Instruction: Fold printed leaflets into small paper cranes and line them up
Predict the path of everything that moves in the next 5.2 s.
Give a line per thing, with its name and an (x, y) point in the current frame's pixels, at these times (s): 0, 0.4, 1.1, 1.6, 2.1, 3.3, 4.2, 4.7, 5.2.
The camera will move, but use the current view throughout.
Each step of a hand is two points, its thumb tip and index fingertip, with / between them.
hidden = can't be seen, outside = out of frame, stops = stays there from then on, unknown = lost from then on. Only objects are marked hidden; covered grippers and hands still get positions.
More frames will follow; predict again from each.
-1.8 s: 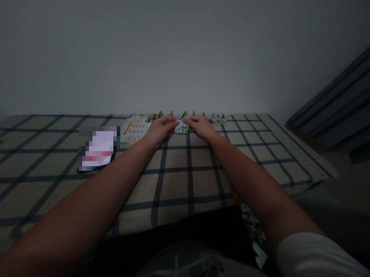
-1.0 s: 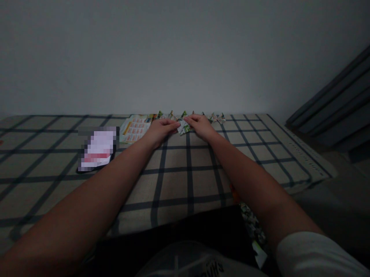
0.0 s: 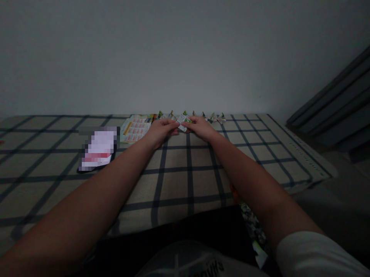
left hand: (181, 123)/(176, 125) (180, 121)/(174, 125) (179, 118)/(174, 124) (177, 118)/(175, 123) (178, 123)/(177, 117) (180, 125)/(178, 120) (179, 122)/(179, 122) (179, 125)/(176, 113) (181, 124)/(179, 125)
right hand: (180, 124)/(182, 125) (179, 125)/(184, 128) (178, 127)/(183, 131) (182, 119)/(182, 123) (184, 120)/(182, 117) (183, 123)/(180, 119) (181, 118)/(184, 123) (182, 120)/(181, 120) (180, 122)/(180, 124)

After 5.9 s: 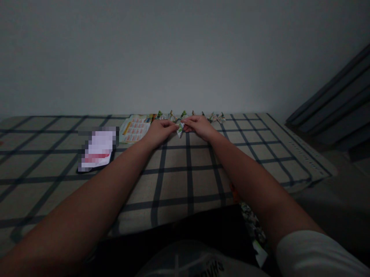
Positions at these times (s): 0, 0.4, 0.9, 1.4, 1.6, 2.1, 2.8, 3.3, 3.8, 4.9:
partly folded green and white leaflet paper: (180, 129) (181, 129) (179, 125) (181, 125) (180, 125) (179, 125) (178, 123) (177, 124) (177, 125) (179, 119)
left hand: (179, 127)/(177, 130) (181, 127)/(180, 131) (178, 122)/(176, 126) (178, 125)/(178, 130) (178, 124)/(177, 130) (176, 123)/(176, 130) (176, 120)/(173, 129) (178, 121)/(170, 129) (179, 121)/(171, 129) (178, 121)/(177, 121)
right hand: (179, 121)/(182, 124) (182, 120)/(185, 124) (179, 123)/(181, 126) (181, 124)/(182, 126) (180, 123)/(182, 125) (181, 125)/(182, 128) (179, 125)/(184, 132) (178, 126)/(184, 132) (178, 129)/(184, 134) (180, 121)/(187, 127)

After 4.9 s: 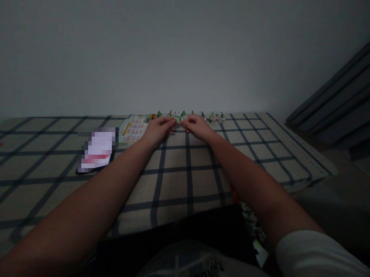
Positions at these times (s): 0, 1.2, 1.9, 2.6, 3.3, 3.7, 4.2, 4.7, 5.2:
partly folded green and white leaflet paper: (179, 119) (178, 123) (178, 127) (177, 123) (178, 123) (178, 125) (180, 127) (179, 126) (178, 123)
left hand: (178, 121)/(176, 121) (183, 131)/(184, 123) (176, 129)/(180, 117) (182, 128)/(178, 115) (183, 125)/(180, 127) (183, 126)/(179, 127) (180, 122)/(179, 126) (179, 122)/(178, 125) (184, 128)/(179, 125)
right hand: (180, 122)/(186, 127) (178, 125)/(177, 121) (180, 125)/(175, 121) (181, 122)/(176, 120) (180, 124)/(180, 122) (179, 125)/(181, 123) (180, 124)/(179, 123) (179, 124)/(177, 122) (180, 124)/(182, 122)

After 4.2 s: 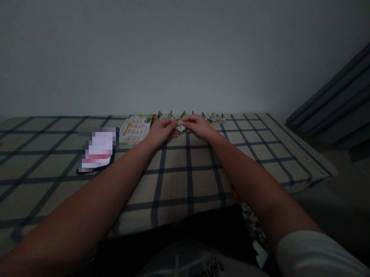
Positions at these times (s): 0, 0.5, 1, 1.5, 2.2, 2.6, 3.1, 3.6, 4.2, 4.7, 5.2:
partly folded green and white leaflet paper: (180, 127) (179, 126) (179, 123) (179, 125) (179, 128) (181, 129) (179, 123) (176, 118) (176, 117) (176, 118) (175, 120)
left hand: (181, 122)/(179, 126) (179, 122)/(178, 125) (185, 128)/(179, 125) (183, 129)/(179, 127) (181, 123)/(178, 123) (181, 125)/(179, 126) (176, 118)/(173, 119) (170, 111)/(163, 114) (172, 114)/(167, 112) (176, 119)/(171, 112) (178, 122)/(173, 114)
right hand: (180, 124)/(180, 123) (179, 124)/(178, 122) (181, 125)/(183, 123) (181, 126)/(183, 124) (179, 126)/(182, 124) (178, 126)/(181, 125) (180, 119)/(185, 120) (182, 115)/(186, 117) (183, 114)/(188, 117) (183, 115)/(188, 117) (178, 121)/(182, 121)

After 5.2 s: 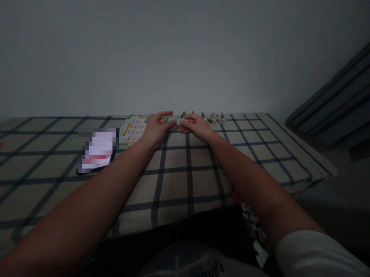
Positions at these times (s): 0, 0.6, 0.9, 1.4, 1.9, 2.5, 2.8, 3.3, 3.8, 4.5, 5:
left hand: (177, 122)/(172, 114) (181, 124)/(177, 126) (180, 125)/(175, 128) (182, 127)/(177, 127) (180, 124)/(174, 128) (179, 120)/(172, 127) (178, 119)/(174, 125) (173, 116)/(175, 122) (179, 120)/(172, 126) (179, 120)/(174, 125) (180, 118)/(175, 126)

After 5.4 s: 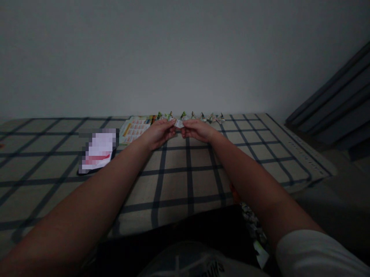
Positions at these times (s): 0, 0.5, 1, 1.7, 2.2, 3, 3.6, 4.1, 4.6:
partly folded green and white leaflet paper: (178, 123) (178, 122) (177, 121) (180, 125) (177, 129) (180, 130) stops
left hand: (179, 119)/(176, 126) (177, 118)/(174, 123) (174, 118)/(174, 120) (178, 125)/(178, 127) (178, 127)/(179, 121) (180, 129)/(182, 129) stops

